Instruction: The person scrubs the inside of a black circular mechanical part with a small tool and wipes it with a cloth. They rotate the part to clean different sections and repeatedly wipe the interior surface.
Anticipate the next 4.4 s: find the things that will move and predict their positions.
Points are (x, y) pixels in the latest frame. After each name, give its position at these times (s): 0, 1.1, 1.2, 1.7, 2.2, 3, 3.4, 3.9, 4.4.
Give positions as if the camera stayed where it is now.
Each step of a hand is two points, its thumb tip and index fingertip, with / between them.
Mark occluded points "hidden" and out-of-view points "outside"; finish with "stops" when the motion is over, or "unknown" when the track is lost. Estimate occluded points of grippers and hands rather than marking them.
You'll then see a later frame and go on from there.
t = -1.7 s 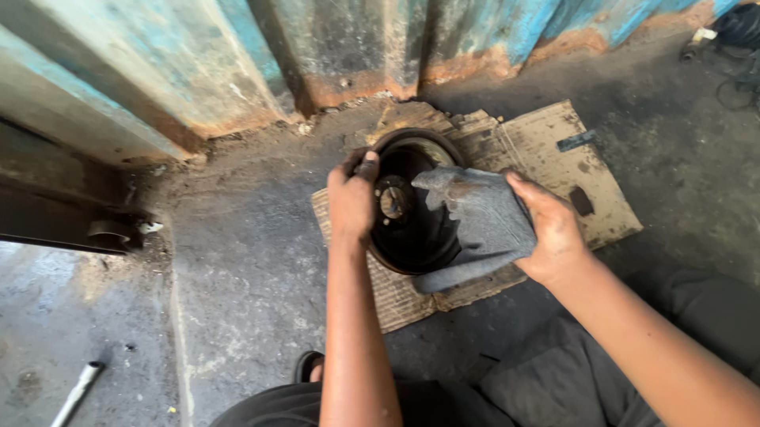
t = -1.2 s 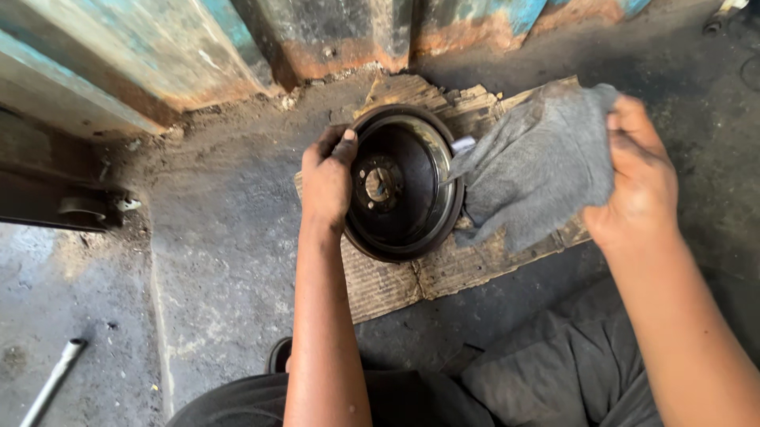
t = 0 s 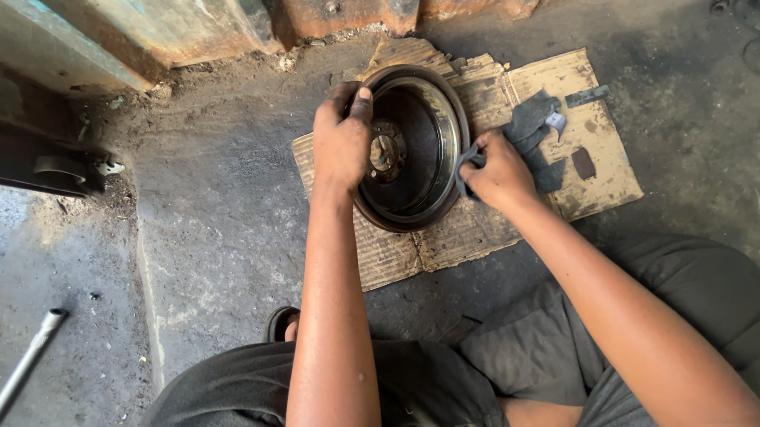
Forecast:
grey cloth rag: (526, 142) (510, 157) (509, 156) (510, 149) (511, 153) (503, 161) (506, 156) (533, 132) (530, 170)
right hand: (464, 165)/(481, 143) (546, 183)/(553, 155) (537, 193)/(545, 166) (547, 144)/(550, 126) (540, 150)/(552, 116) (558, 154)/(530, 134) (533, 140)/(524, 131) (623, 78)/(610, 74) (534, 127)/(524, 109)

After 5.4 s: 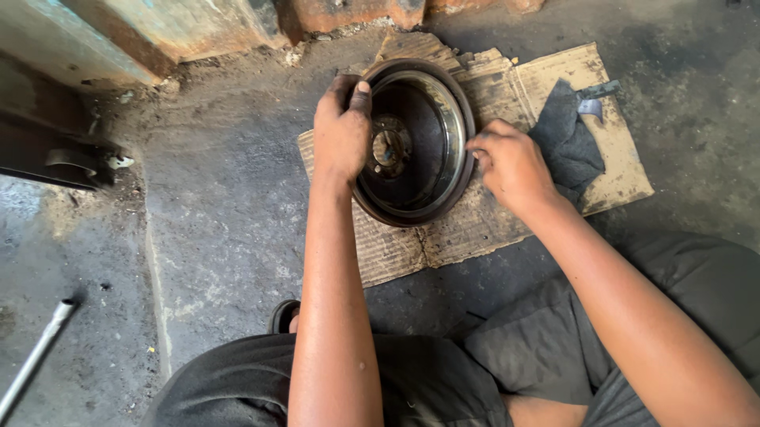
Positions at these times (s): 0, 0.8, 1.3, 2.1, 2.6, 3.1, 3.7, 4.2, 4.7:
grey cloth rag: (566, 145) (570, 143) (569, 147) (561, 148) (558, 154) (549, 156) (547, 157) (542, 160) (542, 154)
right hand: (481, 154)/(467, 145) (489, 153)/(471, 145) (473, 147)/(472, 140) (466, 181)/(470, 171) (474, 158)/(473, 149) (460, 182)/(459, 175) (461, 199)/(457, 192) (447, 210)/(446, 200) (452, 202)/(455, 192)

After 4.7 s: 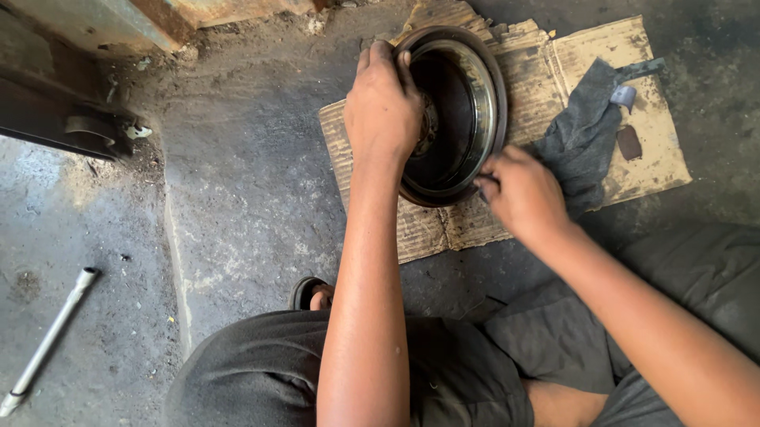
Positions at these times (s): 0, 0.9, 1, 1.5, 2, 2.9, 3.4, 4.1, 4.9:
grey cloth rag: (584, 136) (580, 137) (575, 145) (537, 147) (536, 131) (544, 152) (549, 124) (563, 105) (532, 139)
left hand: (401, 51)/(391, 53) (402, 52)/(391, 58) (401, 51)/(387, 52) (401, 45)/(383, 43) (390, 48)/(369, 47) (378, 71)/(402, 55) (406, 53)/(398, 46) (412, 47)/(409, 43) (411, 50)/(406, 44)
right hand: (482, 184)/(485, 174) (474, 190)/(480, 179) (451, 204)/(457, 192) (436, 200)/(436, 190) (470, 180)/(473, 171) (414, 182)/(411, 171) (510, 180)/(479, 165) (666, 33)/(675, 18) (543, 138)/(533, 129)

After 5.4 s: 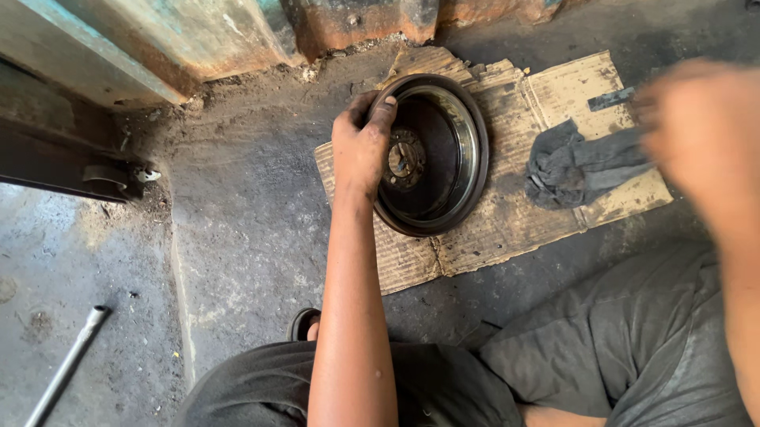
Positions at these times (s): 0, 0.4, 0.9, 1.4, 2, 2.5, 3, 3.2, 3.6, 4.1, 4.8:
grey cloth rag: (576, 164) (567, 151) (561, 158) (530, 172) (524, 184) (511, 214) (523, 190) (524, 172) (524, 188) (523, 196) (504, 208)
left hand: (390, 100)/(386, 93) (394, 99)/(386, 92) (390, 101)/(383, 94) (382, 95)/(378, 93) (384, 97)/(382, 97) (386, 98)/(382, 94) (387, 103)/(387, 101) (388, 101)/(389, 99) (387, 96)/(387, 96) (376, 104)/(388, 105) (372, 100)/(384, 100)
right hand: (650, 138)/(646, 115) (488, 173)/(482, 159) (505, 169)/(496, 163) (455, 228)/(454, 224) (427, 232)/(429, 227) (496, 175)/(491, 175) (433, 235)/(428, 227) (485, 203)/(474, 209) (446, 231)/(441, 228) (433, 233)/(421, 227) (475, 208)/(478, 192)

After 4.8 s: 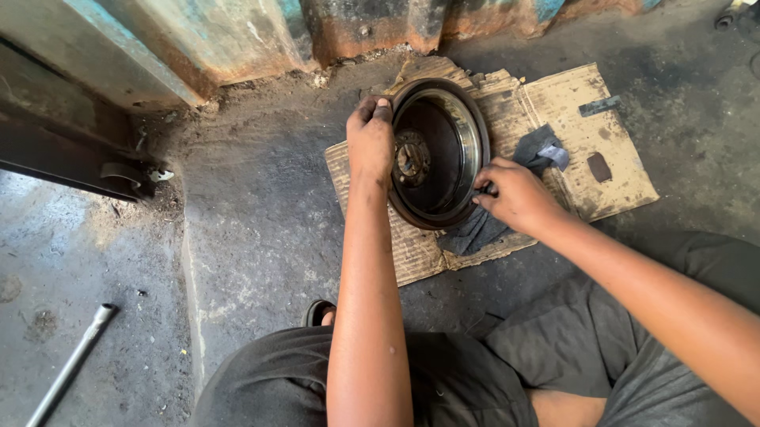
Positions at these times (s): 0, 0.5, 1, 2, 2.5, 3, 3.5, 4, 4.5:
black metal brake drum: (435, 153) (436, 152) (439, 152) (438, 155) (439, 155) (445, 155) (446, 153) stops
grey cloth rag: (505, 202) (520, 177) (517, 187) (501, 213) (520, 183) (526, 187) (483, 213) (508, 180) (499, 210)
left hand: (383, 101)/(393, 102) (386, 99)/(396, 104) (383, 99)/(380, 96) (392, 109)/(395, 112) (392, 105)/(397, 106) (399, 105)/(402, 116) (423, 101)/(423, 111) (428, 95)/(423, 107) (410, 102)/(406, 115)
right hand: (478, 202)/(480, 187) (473, 209)/(482, 203) (413, 207)/(420, 195) (490, 187)/(491, 184) (413, 199)/(419, 199) (443, 228)/(437, 216) (489, 198)/(493, 182) (442, 224)/(438, 220) (456, 153)/(458, 160)

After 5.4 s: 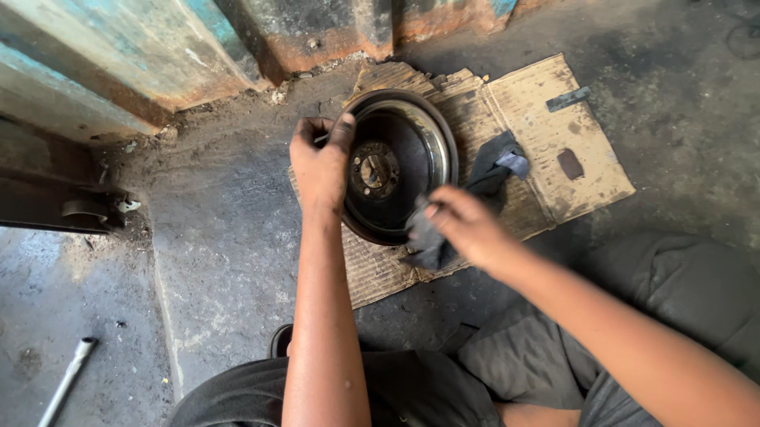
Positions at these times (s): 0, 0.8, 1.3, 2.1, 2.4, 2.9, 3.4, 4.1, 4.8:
black metal brake drum: (395, 167) (385, 164) (407, 142) (398, 174) (397, 172) (385, 166) stops
grey cloth rag: (463, 202) (514, 198) stops
small brown sandpaper piece: (570, 164) (570, 164) (570, 164) (570, 164) (558, 162) (534, 157) (504, 152) (438, 188) hidden
left hand: (347, 117)/(338, 129) (336, 152)/(316, 145) (297, 115)/(315, 145) (347, 105)/(344, 128) (378, 133)/(355, 123) (340, 115)/(351, 118) (355, 110)/(340, 116) (352, 109)/(341, 115) (355, 106)/(352, 112)
right hand: (423, 213)/(424, 217) (449, 179)/(457, 187) (470, 153)/(465, 140) (473, 126)/(463, 112) (496, 139)/(497, 134) (576, 146)/(589, 131) (491, 160)/(481, 144) (447, 193)/(438, 185) (450, 204)/(435, 197)

